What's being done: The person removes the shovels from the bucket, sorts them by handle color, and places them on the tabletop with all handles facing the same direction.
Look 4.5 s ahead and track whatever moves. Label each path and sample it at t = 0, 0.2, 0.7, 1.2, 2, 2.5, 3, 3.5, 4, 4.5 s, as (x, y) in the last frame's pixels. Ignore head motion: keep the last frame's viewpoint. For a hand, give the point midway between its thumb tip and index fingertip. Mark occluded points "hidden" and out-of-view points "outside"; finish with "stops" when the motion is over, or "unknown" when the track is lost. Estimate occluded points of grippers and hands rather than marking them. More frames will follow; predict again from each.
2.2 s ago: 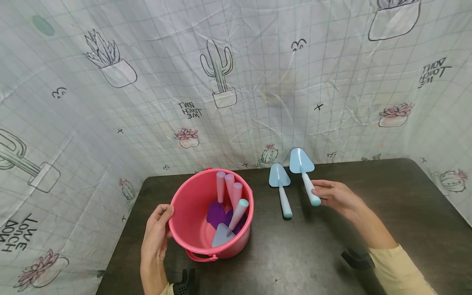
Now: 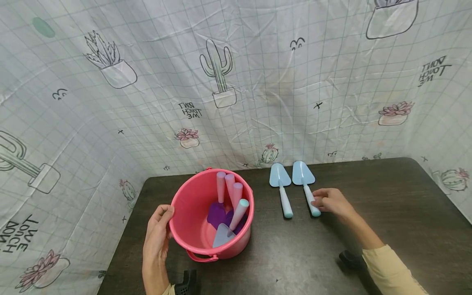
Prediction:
pink plastic bucket: (212, 216) (213, 216) (212, 216) (213, 216) (214, 216) (218, 216) (222, 213) stops
light blue shovel: (233, 225) (233, 225) (233, 225) (233, 225) (233, 225) (233, 225) (233, 225) (245, 214) stops
left hand: (183, 207) (183, 207) (184, 208) (183, 208) (184, 212) (194, 215) (202, 219) (208, 221) (198, 210) (199, 210)
right hand: (320, 199) (320, 197) (321, 188) (311, 183) (296, 187) (282, 186) (263, 189) (250, 192) (247, 198) (248, 196)

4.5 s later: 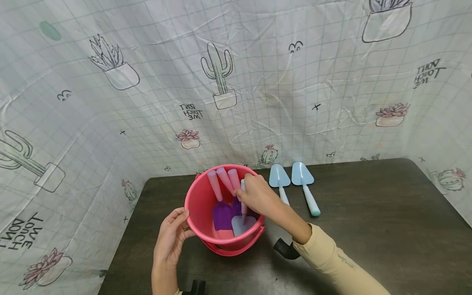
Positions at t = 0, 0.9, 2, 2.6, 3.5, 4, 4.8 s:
light blue shovel: (244, 212) (240, 213) (234, 215) (234, 217) (230, 214) stops
right hand: (247, 195) (245, 188) (235, 197) (234, 200) (238, 192) (242, 194) (243, 195)

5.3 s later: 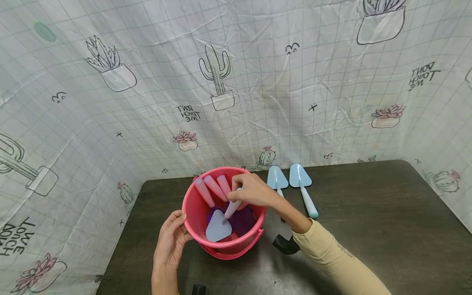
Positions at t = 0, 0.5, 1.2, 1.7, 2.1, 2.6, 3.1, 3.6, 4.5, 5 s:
light blue shovel: (226, 216) (227, 214) (227, 211) (227, 206) (228, 200) (233, 182) (247, 166) (256, 163) (270, 159) (278, 159)
right hand: (243, 196) (244, 195) (247, 191) (251, 189) (256, 183) (267, 173) (270, 168) (271, 171) (284, 169) (290, 167)

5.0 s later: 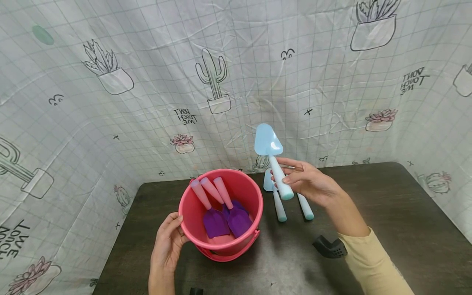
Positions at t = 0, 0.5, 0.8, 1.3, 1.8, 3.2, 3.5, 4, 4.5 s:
light blue shovel: (274, 161) (284, 160) (291, 159) (299, 161) (305, 163) (319, 171) (322, 174) (326, 179) (328, 183)
right hand: (286, 169) (295, 167) (302, 166) (309, 168) (315, 172) (332, 178) (335, 182) (339, 185) (338, 190)

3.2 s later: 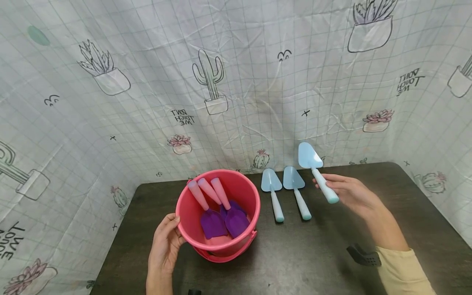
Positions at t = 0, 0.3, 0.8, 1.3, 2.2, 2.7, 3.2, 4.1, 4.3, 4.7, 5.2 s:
light blue shovel: (316, 172) (318, 175) (322, 182) (326, 188) (325, 189) (323, 185) stops
right hand: (329, 179) (332, 183) (336, 186) (335, 191) (338, 194) (337, 195) (338, 195) (340, 189) (339, 187) (331, 178) (319, 167)

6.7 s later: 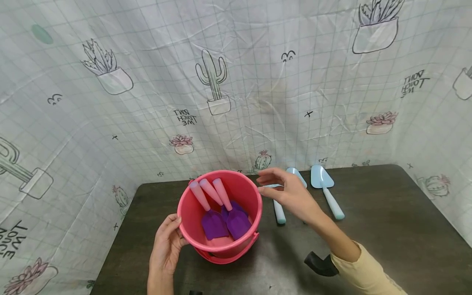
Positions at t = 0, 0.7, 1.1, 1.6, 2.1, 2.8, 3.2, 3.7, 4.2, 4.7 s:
purple shovel with pink handle: (230, 210) (230, 210) (230, 210) (230, 210) (230, 210) (230, 210) (229, 210) (225, 216) stops
right hand: (265, 182) (251, 190) (243, 192) (237, 192) (233, 189) (230, 189) (227, 190) (226, 195) (222, 201) (223, 203)

